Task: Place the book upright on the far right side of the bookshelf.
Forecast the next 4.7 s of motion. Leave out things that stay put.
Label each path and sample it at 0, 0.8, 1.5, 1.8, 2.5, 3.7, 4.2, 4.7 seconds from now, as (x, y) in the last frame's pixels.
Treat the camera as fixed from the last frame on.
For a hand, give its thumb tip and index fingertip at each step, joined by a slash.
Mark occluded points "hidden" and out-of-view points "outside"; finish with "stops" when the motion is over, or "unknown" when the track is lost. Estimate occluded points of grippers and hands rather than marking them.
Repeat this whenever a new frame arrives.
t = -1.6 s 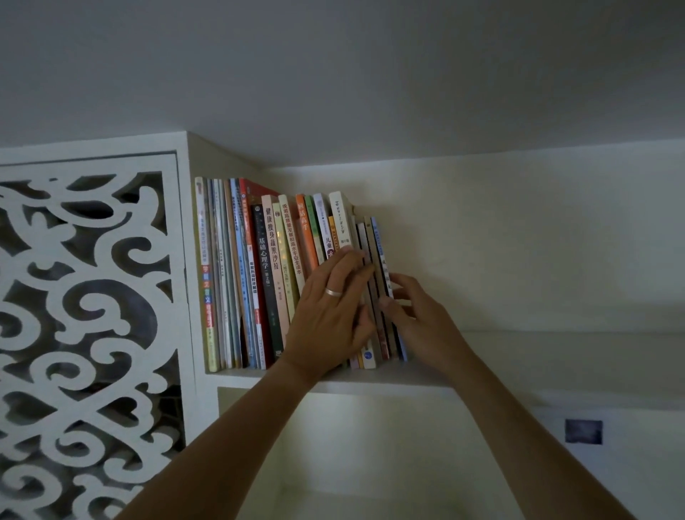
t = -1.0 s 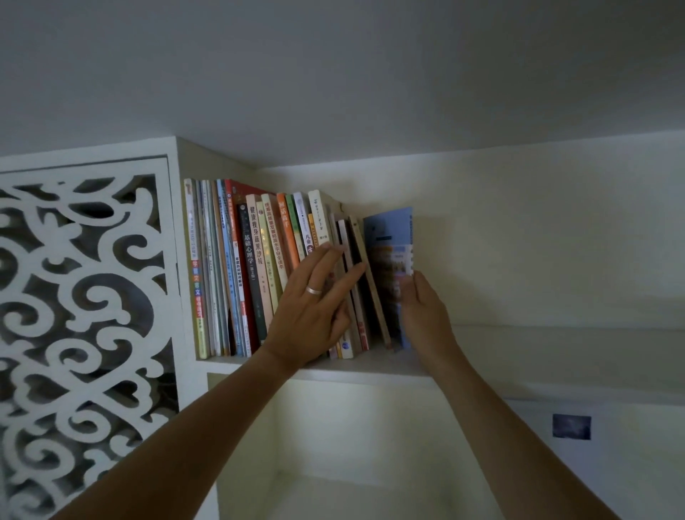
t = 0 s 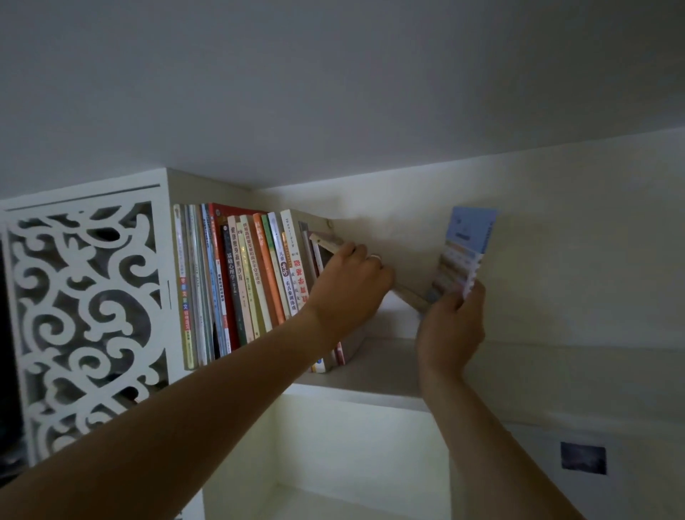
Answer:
thin blue book: (462, 261) (394, 272) (361, 285) (381, 283) (363, 283) hidden hidden (332, 292)
thin brown book: (394, 287) (371, 269) (354, 284) (371, 283) (356, 283) hidden hidden hidden
thin white book with red title: (322, 268) (322, 268) (322, 268) (322, 268) (333, 294) (379, 246) (314, 247) (348, 298)
left hand: (367, 285)/(371, 278) (367, 281)/(360, 265) (337, 306)/(330, 270) (353, 322)/(347, 300) (334, 276)/(320, 240) (352, 261)/(347, 218) (363, 321)/(385, 310) (327, 308)/(327, 288)
right hand: (462, 292)/(462, 277) (383, 287)/(374, 289) (347, 326)/(367, 282) (369, 323)/(386, 282) (356, 325)/(362, 305) (370, 320)/(355, 321) (433, 302)/(405, 299) (349, 312)/(346, 303)

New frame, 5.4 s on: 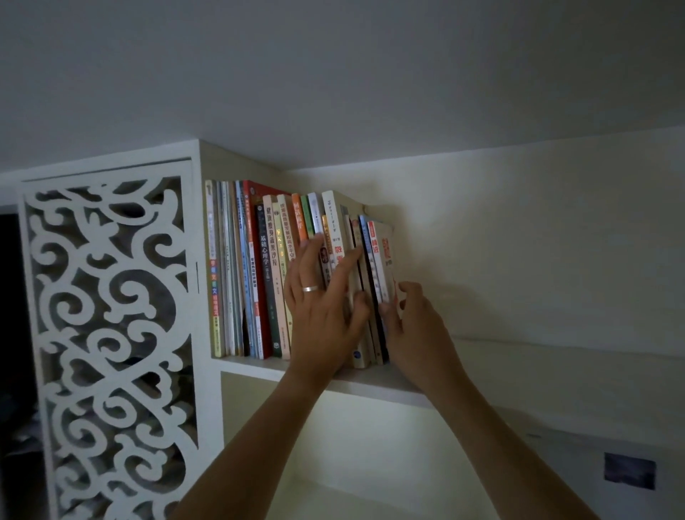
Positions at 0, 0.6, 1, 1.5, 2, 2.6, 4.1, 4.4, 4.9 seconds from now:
thin blue book: (374, 284) (410, 274) (403, 274) (422, 273) (412, 278) (429, 275) (373, 280) stops
thin brown book: (367, 284) (395, 271) (391, 274) (406, 273) (396, 277) (411, 272) (367, 280) stops
thin white book with red title: (385, 281) (417, 274) (410, 274) (428, 273) (418, 278) (435, 273) (386, 277) stops
thin purple book: (368, 265) (368, 265) (366, 272) (373, 274) (377, 307) (376, 284) (363, 282) stops
left hand: (360, 292)/(351, 250) (362, 293)/(355, 258) (381, 311)/(384, 285) (371, 356)/(372, 320) (377, 273)/(361, 269) (362, 223)/(348, 219) (326, 242)/(315, 209) (335, 249)/(318, 205) (341, 241)/(322, 216)
right hand: (383, 299)/(393, 287) (394, 308)/(415, 275) (388, 310)/(407, 277) (400, 313)/(421, 289) (402, 308)/(413, 297) (407, 305)/(427, 293) (367, 313)/(386, 295) stops

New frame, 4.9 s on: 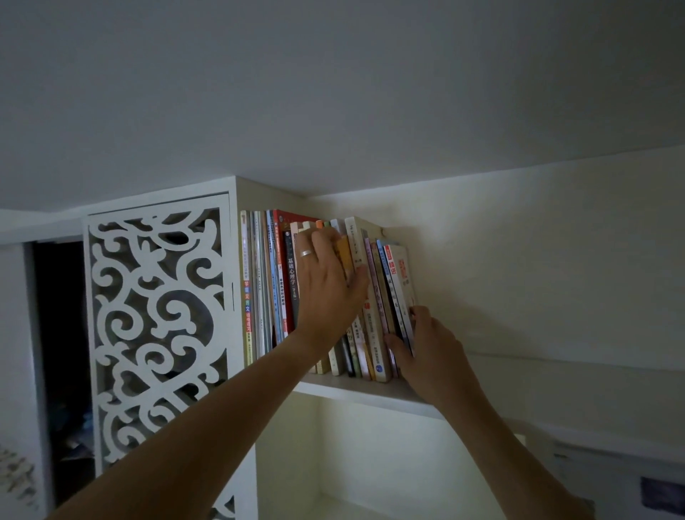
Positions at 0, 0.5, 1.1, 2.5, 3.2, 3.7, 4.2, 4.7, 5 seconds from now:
thin blue book: (393, 298) (394, 299) (434, 294) (395, 297) stops
thin brown book: (386, 298) (387, 299) (427, 294) (389, 297) stops
thin white book with red title: (404, 296) (404, 296) (440, 290) (400, 294) stops
thin purple book: (380, 300) (382, 299) (410, 288) (382, 298) stops
thin yellow-orange book: (347, 268) (348, 296) (358, 275) (367, 302) (359, 293) stops
left hand: (360, 262)/(343, 240) (338, 253)/(342, 252) (355, 227)/(355, 222) (335, 292)/(310, 257) (346, 300)/(323, 268) (352, 303)/(341, 272) (347, 290)/(337, 258) (342, 256)/(337, 239) (338, 264)/(324, 245)
right hand: (386, 331)/(405, 314) (383, 329)/(409, 310) (414, 322)/(441, 306) (361, 358)/(403, 289) (352, 352)/(394, 291) (357, 353)/(393, 297) (357, 351)/(392, 293) stops

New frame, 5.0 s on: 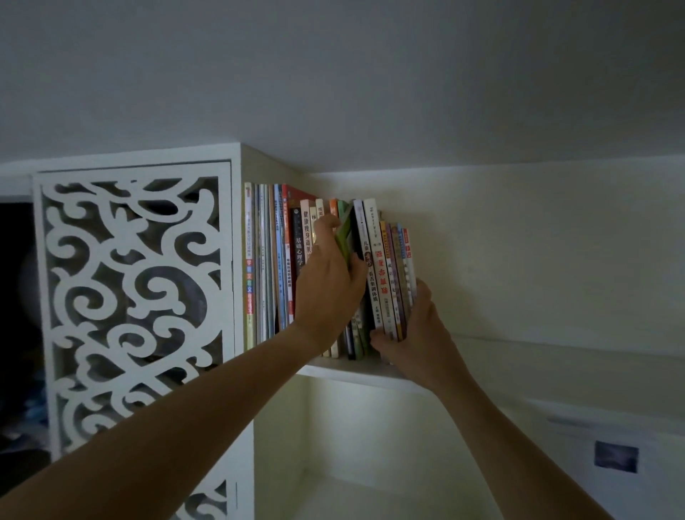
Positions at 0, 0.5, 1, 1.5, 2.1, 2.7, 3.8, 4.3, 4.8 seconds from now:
thin blue book: (407, 281) (405, 284) (407, 286) (443, 275) (475, 277) (443, 278) (399, 287) stops
thin brown book: (401, 281) (400, 284) (402, 286) (438, 274) (470, 277) (438, 278) (393, 287) stops
thin white book with red title: (412, 279) (412, 282) (414, 283) (449, 269) (482, 272) (448, 276) (405, 288) stops
thin purple book: (396, 281) (394, 285) (395, 282) (425, 269) (446, 279) (422, 266) (387, 287) stops
thin yellow-orange book: (392, 281) (394, 286) (423, 333) stops
thin lime-green book: (349, 263) (352, 294) (388, 281) (424, 248) (387, 235) (389, 260) (381, 287) stops
pale lavender book with baby face: (368, 270) (369, 274) hidden hidden hidden (356, 251) stops
left hand: (356, 247)/(342, 226) (352, 260)/(352, 243) (374, 228)/(383, 215) (400, 207)/(409, 199) (386, 286)/(404, 276) (413, 317)/(420, 293) (388, 300)/(381, 258) (391, 306)/(375, 257) (353, 283)/(341, 249)
right hand: (368, 335)/(405, 277) (367, 321)/(401, 277) (398, 297)/(416, 282) (430, 295)/(445, 277) (451, 294)/(486, 275) (425, 299)/(441, 275) (395, 308)/(406, 281) (389, 322)/(399, 282) (361, 328)/(390, 287)

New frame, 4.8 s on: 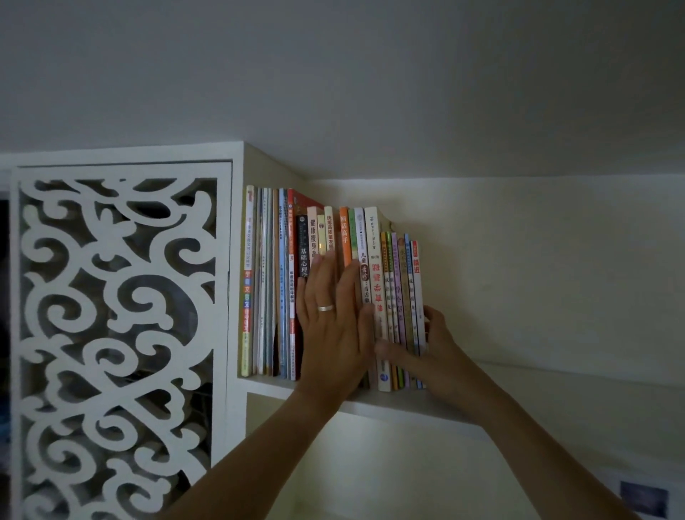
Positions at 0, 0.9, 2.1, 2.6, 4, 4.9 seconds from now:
thin blue book: (413, 306) (413, 306) (495, 295) (497, 298) (556, 299) (451, 290)
thin brown book: (407, 306) (407, 306) (489, 295) (492, 298) (552, 300) (446, 290)
thin white book with red title: (420, 303) (420, 303) (500, 295) (503, 296) (561, 297) (456, 291)
thin purple book: (400, 306) (400, 306) (483, 295) (485, 298) (547, 300) (440, 290)
thin yellow-orange book: (390, 306) (390, 306) (456, 299) (453, 299) (499, 310) (419, 289)
thin lime-green book: (395, 306) (395, 306) (476, 297) (478, 297) (540, 300) (435, 290)
thick cream book with red spine lettering: (378, 298) (378, 298) (378, 298) (400, 305) (461, 278) (400, 299)
left hand: (364, 301)/(351, 262) (368, 303)/(349, 265) (398, 365)/(390, 334) (392, 345)/(399, 320) (442, 257)/(447, 257) (379, 308)/(367, 262)
right hand: (372, 352)/(402, 306) (397, 327)/(414, 298) (448, 343)/(491, 307) (441, 333)/(486, 311) (498, 346)/(532, 324) (404, 329)/(440, 307)

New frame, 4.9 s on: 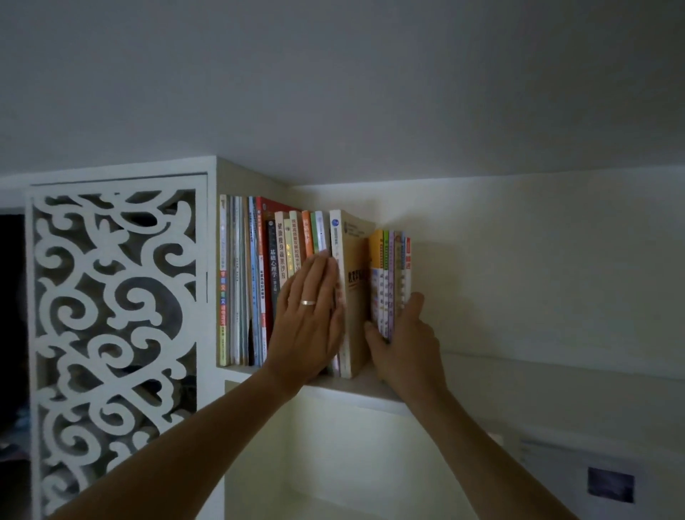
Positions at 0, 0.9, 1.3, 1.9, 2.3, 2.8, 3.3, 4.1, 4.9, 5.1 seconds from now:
thin blue book: (402, 284) (411, 289) (389, 292) (416, 286) (417, 285) (421, 285) (466, 284) (486, 284) (478, 289) (477, 284)
thin brown book: (397, 284) (407, 289) (385, 292) (413, 286) (412, 285) (416, 285) (462, 284) (482, 284) (473, 289) (472, 284)
thin white book with red title: (408, 284) (414, 286) (394, 287) (421, 283) (421, 282) (425, 282) (471, 280) (494, 280) (483, 283) (482, 281)
thin purple book: (392, 284) (402, 289) (380, 292) (408, 286) (407, 285) (411, 285) (456, 283) (476, 283) (465, 289) (465, 284)
thin yellow-orange book: (378, 284) (393, 289) (371, 292) (399, 286) (397, 284) (401, 284) (445, 283) (465, 283) (455, 288) (455, 283)
thin lime-green book: (386, 284) (398, 289) (376, 292) (403, 286) (402, 285) (405, 284) (450, 283) (470, 283) (459, 288) (459, 283)
thick cream book with red spine lettering: (348, 292) (373, 292) (356, 291) (387, 286) (388, 286) (391, 287) (437, 286) (456, 284) (445, 286) (445, 286)
pale lavender book with baby face: (323, 241) (323, 241) (329, 289) (356, 285) (362, 283) (369, 283) (408, 283) (426, 288) (423, 286) (420, 284)
green and cream book: (316, 238) (316, 238) (316, 238) (325, 279) (329, 290) (325, 303) (354, 288) (402, 169) (380, 281) (364, 295)
left hand: (338, 301)/(329, 261) (326, 304)/(312, 258) (339, 303)/(311, 259) (335, 341)/(331, 318) (319, 318)/(343, 315) (320, 306)/(339, 302) (340, 280)/(337, 271) (383, 164)/(386, 158) (378, 282)/(383, 276) (369, 277)/(351, 250)
right hand: (364, 320)/(399, 300) (367, 329)/(409, 292) (338, 336)/(396, 278) (356, 331)/(421, 280) (354, 323)/(420, 283) (357, 322)/(425, 282) (399, 314)/(480, 287) (426, 324)/(505, 293) (413, 322)/(493, 288) (413, 320)/(493, 288)

